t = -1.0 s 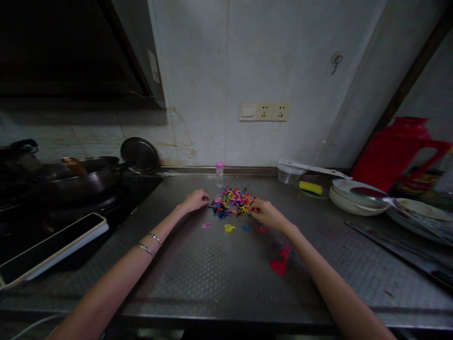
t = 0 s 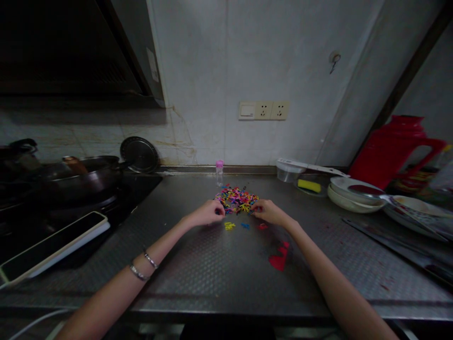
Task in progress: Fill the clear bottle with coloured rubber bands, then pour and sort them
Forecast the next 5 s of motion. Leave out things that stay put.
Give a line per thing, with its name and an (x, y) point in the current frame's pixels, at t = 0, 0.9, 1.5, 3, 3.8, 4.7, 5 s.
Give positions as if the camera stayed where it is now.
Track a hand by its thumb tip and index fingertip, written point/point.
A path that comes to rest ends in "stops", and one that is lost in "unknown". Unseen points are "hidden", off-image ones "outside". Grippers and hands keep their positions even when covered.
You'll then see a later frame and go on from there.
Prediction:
yellow rubber band: (223, 216) (228, 225) (229, 227) hidden hidden hidden hidden
red rubber band: hidden hidden hidden hidden (251, 205) (254, 212) (261, 222)
left hand: (222, 217)/(224, 219) (228, 225)/(230, 225) (227, 221)/(229, 223) (218, 210)/(221, 212) (210, 206)/(213, 207) (212, 207)/(215, 208) (213, 209)/(216, 209)
right hand: (255, 213)/(250, 211) (252, 212)/(251, 214) (254, 209)/(251, 209) (251, 216)/(246, 214) (251, 209)/(249, 208) (256, 213)/(253, 214) (264, 221)/(260, 221)

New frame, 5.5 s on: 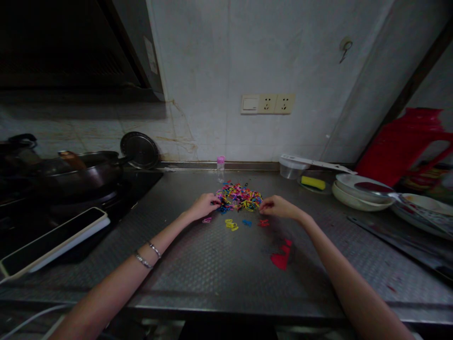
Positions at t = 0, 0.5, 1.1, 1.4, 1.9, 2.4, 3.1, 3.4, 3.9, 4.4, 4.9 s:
red rubber band: hidden (230, 201) (266, 226) (264, 224) hidden hidden hidden hidden hidden hidden hidden
yellow rubber band: hidden hidden hidden hidden hidden hidden (257, 200) (259, 199) (237, 210) (235, 222) (234, 226)
left hand: (220, 206)/(223, 205) (231, 201)/(232, 202) (267, 226)/(267, 223) (245, 211)/(245, 209) (218, 196)/(219, 197) (216, 195)/(218, 197) (214, 194)/(216, 196) (214, 195)/(215, 196) (216, 203)/(218, 203) (215, 211)/(217, 211) (212, 207)/(214, 210)
right hand: (263, 211)/(260, 214) (265, 206)/(261, 208) (262, 207)/(261, 208) (259, 207)/(260, 208) (263, 202)/(262, 203) (262, 201)/(261, 203) (260, 203)/(260, 202) (261, 203)/(261, 199) (245, 213)/(241, 212) (239, 222)/(234, 217) (259, 204)/(254, 205)

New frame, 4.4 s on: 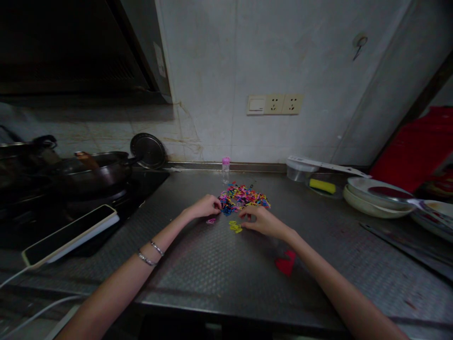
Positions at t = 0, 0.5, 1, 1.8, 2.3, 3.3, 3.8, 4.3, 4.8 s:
blue rubber band: hidden (218, 206) (234, 209) (249, 222) (251, 226) hidden hidden hidden hidden
yellow rubber band: hidden hidden (257, 212) (257, 211) (241, 214) (237, 216) (236, 225) (236, 226) hidden
left hand: (219, 212)/(222, 212) (217, 208)/(218, 211) (233, 208)/(234, 211) (248, 220)/(249, 219) (221, 203)/(222, 205) (222, 215)/(225, 215) (223, 214)/(226, 214) (223, 213)/(225, 214) (224, 217)/(227, 219)
right hand: (243, 224)/(238, 219) (263, 206)/(258, 207) (259, 213)/(258, 212) (259, 212)/(257, 214) (245, 216)/(243, 218) (242, 219)/(239, 218) (241, 226)/(235, 223) (257, 212)/(253, 211) (262, 214)/(256, 212)

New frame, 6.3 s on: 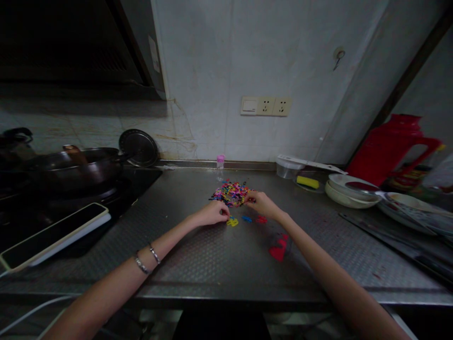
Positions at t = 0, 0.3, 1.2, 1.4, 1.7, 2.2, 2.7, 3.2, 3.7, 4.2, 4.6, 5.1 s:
black rubber band: (246, 199) (249, 199) (272, 216) stops
pink rubber band: hidden hidden hidden hidden hidden (260, 196) (251, 191) (204, 217) (207, 218) (207, 218) hidden hidden
black rubber band: hidden hidden hidden hidden hidden hidden hidden hidden (211, 198) (210, 195) (235, 201) (271, 216)
left hand: (228, 217)/(230, 219) (226, 212)/(229, 214) (240, 210)/(242, 213) (232, 202)/(234, 204) (220, 196)/(223, 197) (215, 197)/(217, 198) (211, 194)/(213, 195) (208, 201)/(211, 200) (208, 198)/(210, 199) (208, 195)/(209, 197) (235, 202)/(235, 204) (268, 217)/(269, 218)
right hand: (247, 203)/(244, 204) (249, 203)/(247, 204) (276, 215)/(274, 217) (276, 214)/(274, 214) (269, 203)/(265, 201) (265, 199)/(260, 198) (255, 196)/(248, 193) (212, 215)/(204, 218) (243, 197)/(238, 197) (253, 198)/(248, 198) (257, 196)/(251, 196) (262, 195)/(256, 194)

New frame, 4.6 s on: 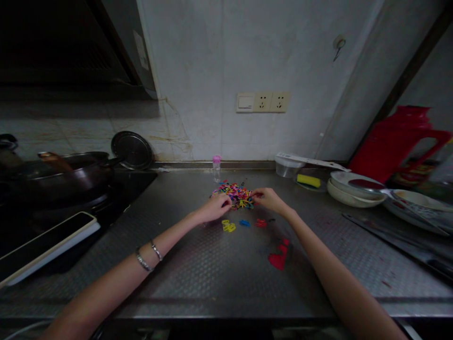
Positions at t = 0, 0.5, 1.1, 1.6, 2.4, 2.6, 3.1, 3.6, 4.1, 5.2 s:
black rubber band: (231, 205) (270, 219) (271, 222) (271, 222) (271, 222) (271, 222) (271, 222) (271, 222) hidden hidden
blue rubber band: hidden hidden (259, 200) (258, 196) (248, 221) (247, 222) (246, 222) (246, 222) hidden hidden
left hand: (231, 206)/(232, 208) (267, 221)/(268, 222) (225, 198)/(226, 200) (215, 197)/(216, 199) (213, 202)/(214, 203) (212, 202)/(213, 203) (210, 208)/(211, 208) (208, 207)/(212, 204) (209, 207)/(212, 208) (213, 201)/(213, 201)
right hand: (256, 199)/(249, 198) (260, 197)/(255, 196) (262, 203)/(259, 201) (260, 198)/(258, 200) (249, 220)/(249, 224) (250, 221)/(249, 223) (250, 213)/(249, 214) (252, 209)/(250, 212) (253, 206)/(252, 208) (260, 202)/(258, 204)

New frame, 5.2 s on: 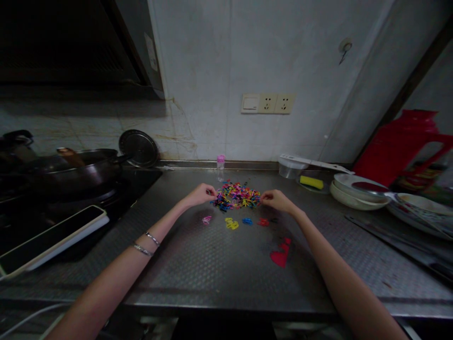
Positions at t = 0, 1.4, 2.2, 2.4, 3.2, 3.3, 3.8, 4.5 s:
red rubber band: hidden hidden (260, 199) (263, 196) (262, 210) (262, 221) stops
left hand: (217, 198)/(217, 199) (221, 197)/(223, 198) (207, 194)/(208, 194) (208, 195)/(210, 195) (219, 207)/(222, 208) (218, 205)/(221, 207) (217, 204)/(218, 205) (217, 198)/(218, 199)
right hand: (263, 201)/(260, 203) (265, 197)/(261, 196) (262, 201)/(260, 203) (264, 197)/(263, 199) (264, 209)/(262, 212) (263, 206)/(261, 209) (259, 204)/(257, 205) (264, 203)/(261, 204)

